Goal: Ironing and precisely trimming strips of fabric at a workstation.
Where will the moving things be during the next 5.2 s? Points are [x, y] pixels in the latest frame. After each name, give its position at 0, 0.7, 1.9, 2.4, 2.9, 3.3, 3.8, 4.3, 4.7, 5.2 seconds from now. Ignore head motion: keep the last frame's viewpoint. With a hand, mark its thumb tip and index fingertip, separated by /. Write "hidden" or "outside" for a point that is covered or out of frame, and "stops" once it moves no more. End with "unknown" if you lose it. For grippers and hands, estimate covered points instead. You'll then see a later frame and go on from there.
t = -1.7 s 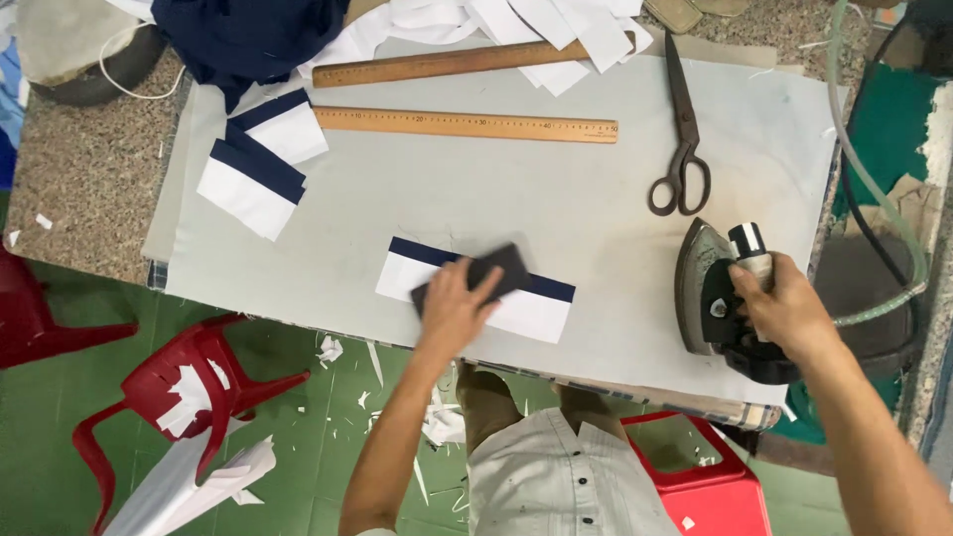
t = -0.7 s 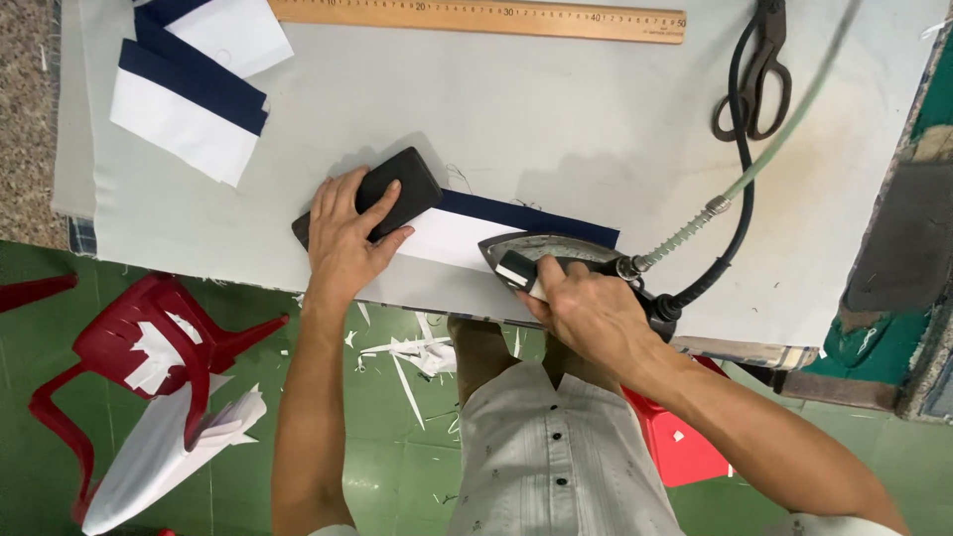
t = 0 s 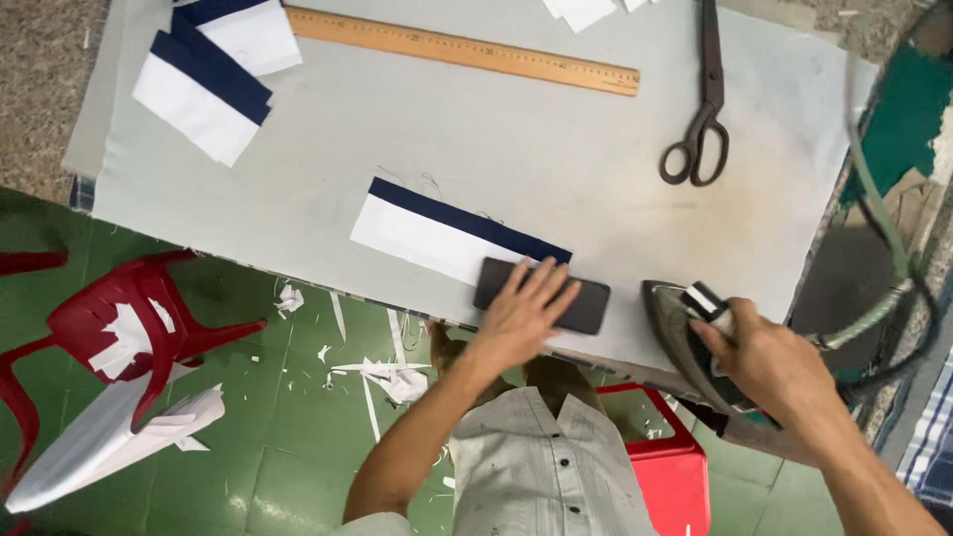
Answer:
steam iron: [707, 345] [457, 235] [409, 224] [422, 173] [607, 286] [631, 317] [749, 308] [760, 318] [745, 311] [745, 311]
black rectangular pressing block: [542, 296] [586, 304] [576, 311] [538, 282] [408, 223] [456, 249] [545, 252] [519, 157] stops
large tailor's scissors: [706, 104] [706, 104] [706, 104] [706, 104] [706, 104] [706, 104] [706, 104] [706, 104] [744, 127] [720, 89]
long white fabric strip with navy edge: [454, 238] [454, 238] [454, 238] [454, 238] [454, 238] [454, 238] [454, 238] [454, 238] [492, 273] [336, 193]
left hand: [559, 331]/[577, 280] [596, 301]/[600, 294] [573, 297]/[573, 286] [534, 289]/[563, 268] [417, 256]/[446, 209] [465, 281]/[498, 234] [545, 276]/[584, 240] [454, 208]/[445, 186] [403, 246]/[378, 242] [280, 193]/[276, 197]
right hand: [697, 330]/[733, 327] [399, 247]/[405, 200] [330, 246]/[362, 218] [354, 208]/[380, 170] [554, 294]/[586, 254] [592, 320]/[622, 304] [768, 304]/[809, 284] [794, 383]/[820, 330] [711, 201]/[742, 139] [705, 136]/[734, 130]

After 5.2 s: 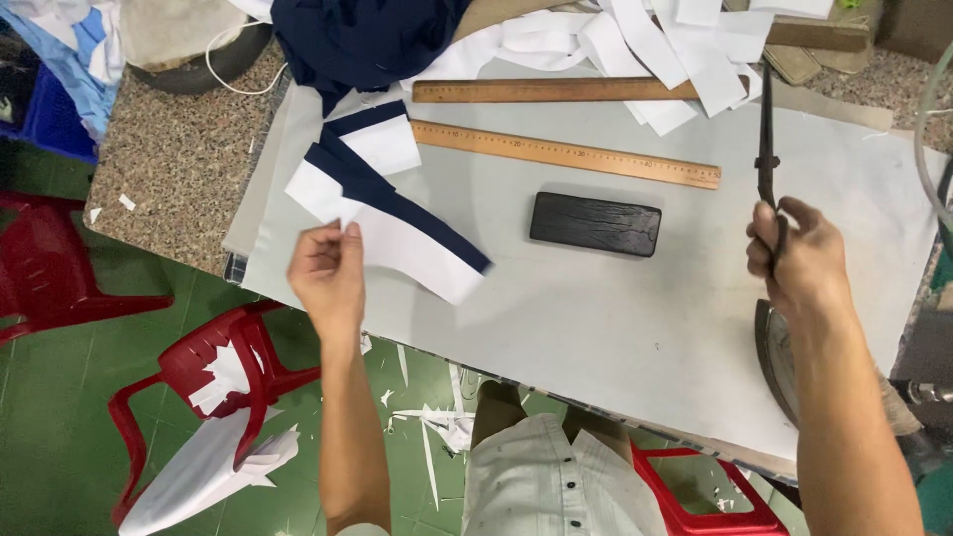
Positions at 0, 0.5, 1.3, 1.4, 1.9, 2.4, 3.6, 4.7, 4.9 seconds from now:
large tailor's scissors: [767, 171] [660, 325] [646, 423] [629, 419] [579, 429] [573, 439] [535, 404] [496, 356] [479, 340]
long white fabric strip with navy edge: [405, 238] [451, 263] [466, 294] [466, 294] [462, 293] [467, 296] [472, 296] [479, 292] [478, 290]
thin white fabric offcut: hidden hidden hidden hidden hidden hidden [501, 368] [498, 358] [491, 348]
left hand: [363, 236]/[360, 239] [516, 323]/[510, 325] [516, 393]/[488, 381] [507, 398]/[494, 391] [509, 394]/[518, 392] [517, 388]/[523, 389] [521, 396]/[527, 395] [530, 397]/[534, 394] [530, 395]/[533, 394]
right hand: [752, 210]/[777, 206] [668, 396]/[651, 353] [687, 462]/[686, 444] [675, 457]/[672, 444] [618, 462]/[620, 460] [605, 480]/[612, 482] [568, 442]/[571, 444] [532, 387]/[541, 395] [514, 374]/[528, 381]

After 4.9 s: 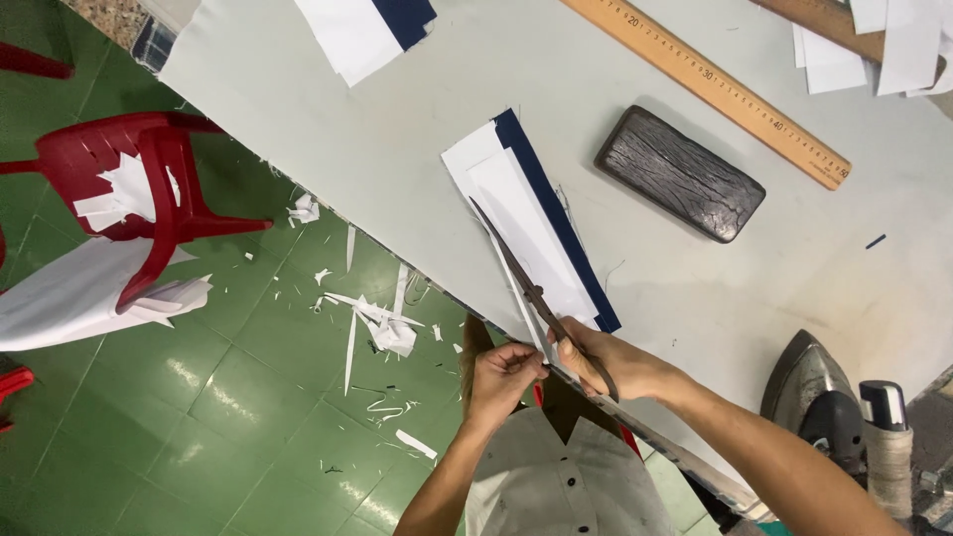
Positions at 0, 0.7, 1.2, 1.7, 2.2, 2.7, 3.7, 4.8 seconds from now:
large tailor's scissors: [535, 295] [519, 273] [528, 285] [653, 439] [654, 437] [621, 411] [609, 374] [588, 302]
long white fabric strip with navy edge: [532, 226] [530, 229] [529, 230] [529, 230] [527, 239] [525, 255] stops
thin white fabric offcut: [517, 295] [505, 276] [472, 230] [397, 196] stops
left hand: [538, 357]/[541, 357] [541, 357]/[544, 357] [417, 334]/[417, 330] [505, 370]/[522, 364] [540, 316]/[555, 311] [546, 346]/[554, 343] stops
right hand: [561, 347]/[551, 348] [540, 316]/[533, 327] [549, 342]/[543, 343] [687, 493]/[665, 474] [682, 502]/[661, 489] [638, 467]/[621, 459] [622, 437]/[617, 425] [594, 358]/[590, 343]

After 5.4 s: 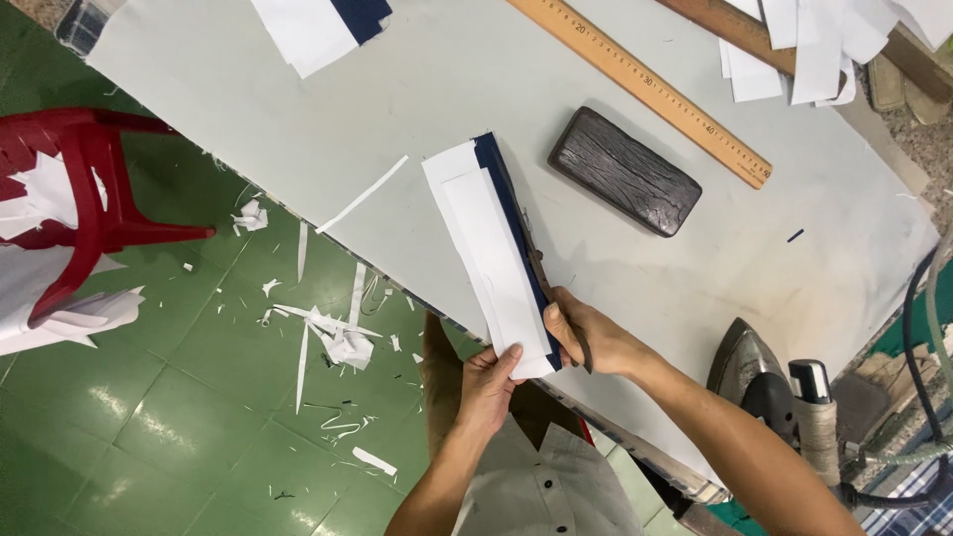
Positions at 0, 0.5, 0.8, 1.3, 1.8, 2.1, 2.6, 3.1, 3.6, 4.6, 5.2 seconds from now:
large tailor's scissors: [539, 265] [534, 240] [530, 228] [590, 262] [445, 323] [388, 272] [399, 210] [414, 207] [413, 333] [426, 312] [449, 300]
long white fabric strip with navy edge: [493, 255] [494, 256] [483, 255] [524, 308] [562, 292] [549, 267] [545, 263] [543, 266] [536, 256] [481, 171] [482, 173]
short white offcut with navy tip: hidden hidden hidden hidden hidden hidden hidden [544, 161] [594, 66] stops
left hand: [514, 349]/[523, 342] [515, 350]/[522, 345] [507, 341]/[515, 337] [478, 261]/[494, 209] [454, 210]/[474, 191] [446, 182]/[468, 171] [447, 160]/[464, 162] [448, 157]/[461, 158] [421, 223]/[468, 182] [418, 224]/[463, 172] [422, 220]/[467, 170]
right hand: [547, 310]/[534, 303] [553, 286]/[540, 294] [539, 280]/[542, 293] [587, 333]/[569, 321] [417, 370]/[405, 368] [354, 321]/[324, 318] [352, 237]/[335, 225] [371, 232]/[339, 236] [367, 368]/[359, 342] [379, 343]/[375, 329] [414, 323]/[390, 331]

